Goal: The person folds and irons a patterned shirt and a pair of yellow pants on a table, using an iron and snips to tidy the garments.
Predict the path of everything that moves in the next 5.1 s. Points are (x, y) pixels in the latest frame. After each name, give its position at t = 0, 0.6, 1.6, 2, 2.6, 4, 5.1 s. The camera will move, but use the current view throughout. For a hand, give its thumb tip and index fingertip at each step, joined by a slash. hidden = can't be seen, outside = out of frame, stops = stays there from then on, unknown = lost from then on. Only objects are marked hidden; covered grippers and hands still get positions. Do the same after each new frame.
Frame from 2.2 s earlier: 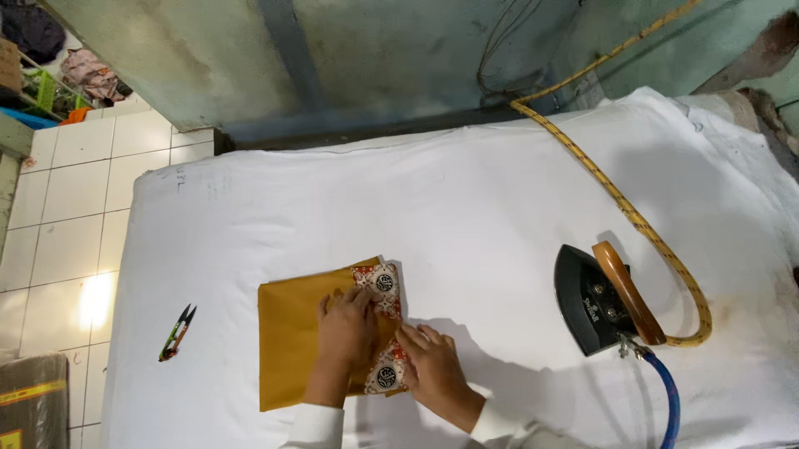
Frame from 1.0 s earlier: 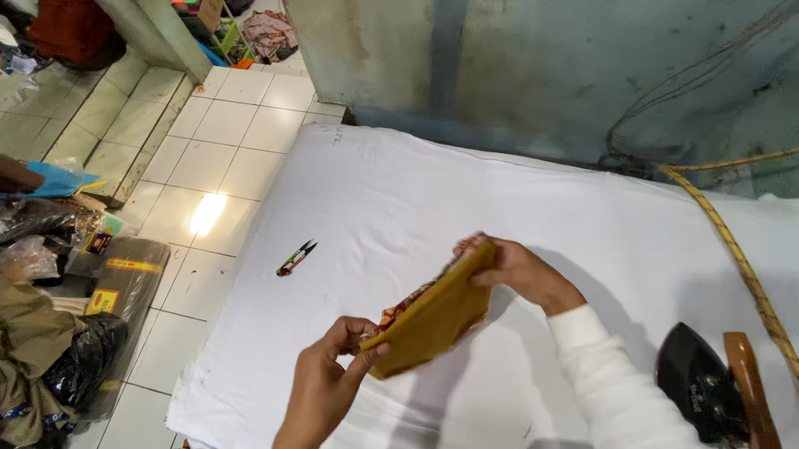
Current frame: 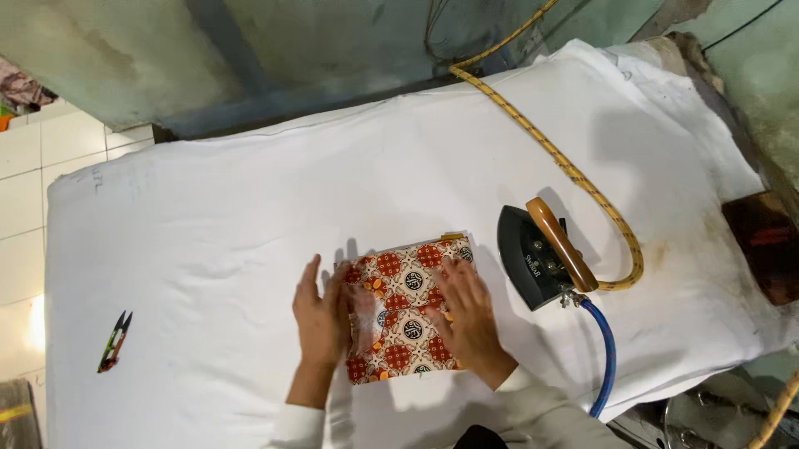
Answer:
patterned shirt with yellow back: (409, 309) (414, 310) (407, 320) (409, 327) (412, 310) (416, 315) outside
black steam iron with wooden handle: (541, 256) (541, 256) (463, 305) (358, 284) (448, 332) (678, 281) (678, 281)
left hand: (339, 290)/(344, 266) (332, 282)/(330, 281) (348, 372)/(349, 376) (344, 369)/(350, 373) (354, 364)/(354, 368) (388, 379)/(378, 382) outside
right hand: (424, 313)/(426, 278) (536, 279)/(553, 248) (478, 305)/(461, 250) (362, 280)/(355, 259) (471, 350)/(456, 339) (600, 253)/(600, 231) outside

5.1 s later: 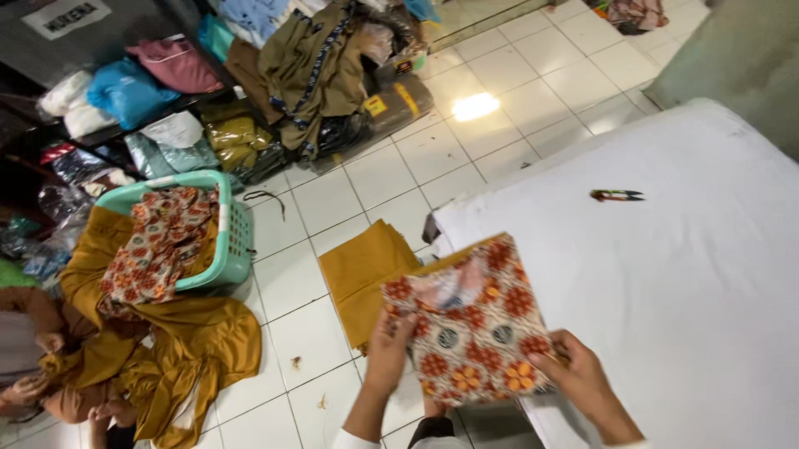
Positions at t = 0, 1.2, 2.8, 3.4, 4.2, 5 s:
patterned shirt with yellow back: (468, 324) (373, 276) hidden hidden hidden hidden
left hand: (417, 317)/(412, 303) (380, 305)/(359, 275) outside outside (698, 447)/(682, 406) outside
right hand: (533, 355)/(540, 348) (435, 324)/(450, 306) outside outside outside outside

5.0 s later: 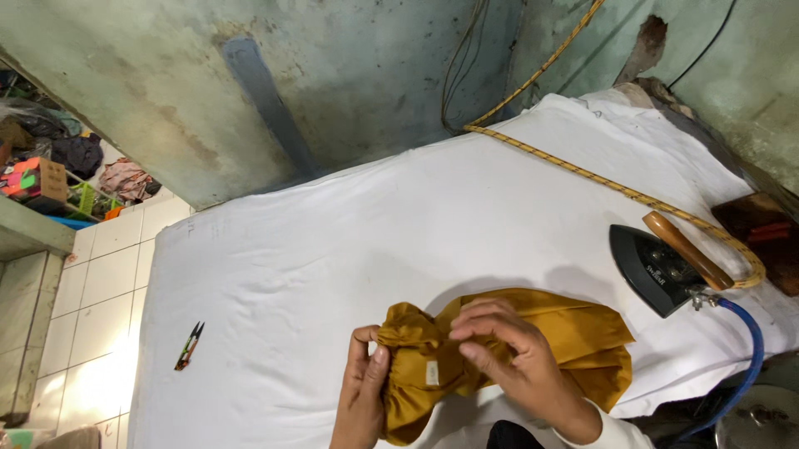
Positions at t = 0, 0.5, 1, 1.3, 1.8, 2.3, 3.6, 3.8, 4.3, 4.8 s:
thread snips: (188, 347) (188, 347) (188, 347) (188, 347) (188, 347) (188, 347) (188, 347) (188, 347) (188, 347) (199, 362)
yellow pants: (506, 349) (521, 345) (517, 343) (521, 340) (509, 337) (509, 337) (507, 332) (508, 331) (486, 348) (480, 339)
left hand: (383, 347)/(386, 341) (416, 365)/(425, 346) (413, 355)/(430, 330) (421, 360)/(430, 329) (428, 371)/(423, 324) (418, 351)/(420, 320) (436, 340)/(429, 323) (430, 330)/(417, 310) (318, 350)/(305, 339) (204, 367)/(188, 373)
right hand: (461, 346)/(453, 337) (457, 342)/(451, 342) (450, 354)/(449, 344) (443, 344)/(444, 341) (458, 359)/(469, 357) (437, 340)/(436, 341) (458, 326)/(457, 330) (454, 335)/(454, 341) (431, 360)/(430, 357) (437, 320)/(442, 325)

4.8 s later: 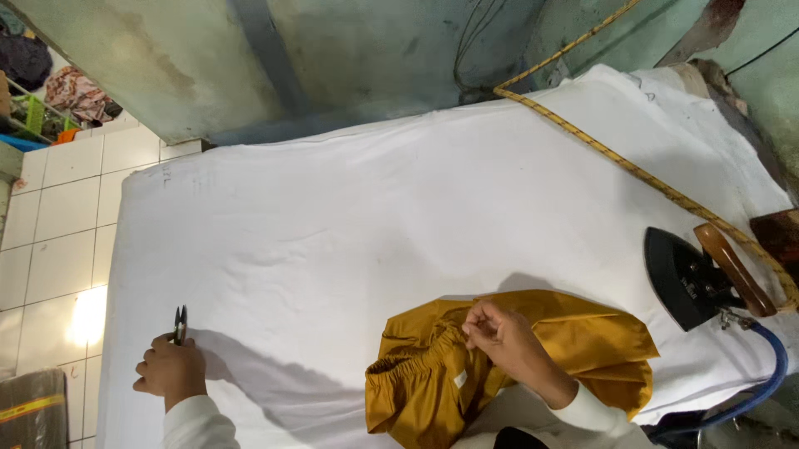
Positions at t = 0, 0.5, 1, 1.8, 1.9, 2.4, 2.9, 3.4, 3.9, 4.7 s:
thread snips: (178, 332) (418, 318) (490, 349) (536, 327) (530, 334) (490, 336) (473, 355) (493, 320) (487, 347) (560, 420)
yellow pants: (512, 353) (523, 358) (529, 366) (529, 361) (529, 363) (521, 365) (530, 359) (523, 363) (524, 365) (548, 369)
left hand: (185, 338)/(166, 343) (391, 331)/(395, 317) (446, 388)/(444, 336) (411, 339)/(414, 336) (410, 339)/(414, 337) (409, 338)/(413, 339) (414, 338)/(418, 340) (420, 343)/(425, 345) (409, 365)/(397, 336) (437, 349)/(429, 364)
right hand: (465, 326)/(471, 333) (447, 337)/(430, 305) (460, 335)/(454, 330) (498, 310)/(487, 311) (487, 312)/(478, 316) (482, 318)/(458, 318) (451, 346)/(453, 332) (464, 316)/(466, 307) (442, 341)/(453, 345) (461, 364)/(455, 357)

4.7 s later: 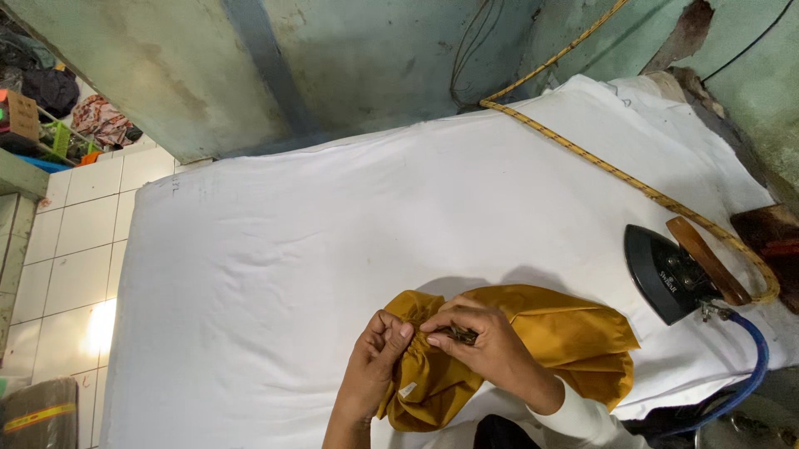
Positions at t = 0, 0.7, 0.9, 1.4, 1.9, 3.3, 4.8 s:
thread snips: (459, 333) (467, 320) (469, 317) (516, 273) (506, 281) (303, 347) (243, 343)
yellow pants: (512, 343) (505, 336) (512, 338) (493, 342) (495, 345) (494, 347) (473, 337)
left hand: (408, 325)/(400, 339) (398, 320)/(406, 315) (402, 321)/(408, 313) (408, 361)/(414, 337) (396, 340)/(410, 336) (304, 342)/(312, 329) (360, 358)/(354, 351)
right hand: (428, 337)/(421, 330) (450, 361)/(478, 393) (440, 327)/(433, 311) (480, 288)/(477, 277) (475, 296)/(470, 286) (448, 329)/(426, 309) (700, 282)/(711, 246)

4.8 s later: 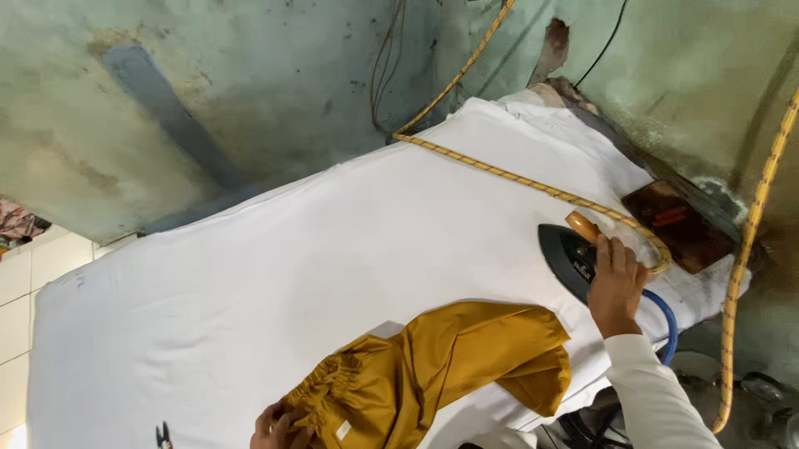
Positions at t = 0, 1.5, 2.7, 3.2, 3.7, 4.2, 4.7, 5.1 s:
black steam iron with wooden handle: (579, 259) (620, 243) stops
yellow pants: (424, 368) (447, 316) hidden (452, 297) (369, 335) (372, 324) (382, 311) (392, 294)
left hand: (313, 423)/(306, 416) (298, 339)/(270, 341) unknown
right hand: (603, 270)/(602, 236) (562, 228)/(538, 219) unknown

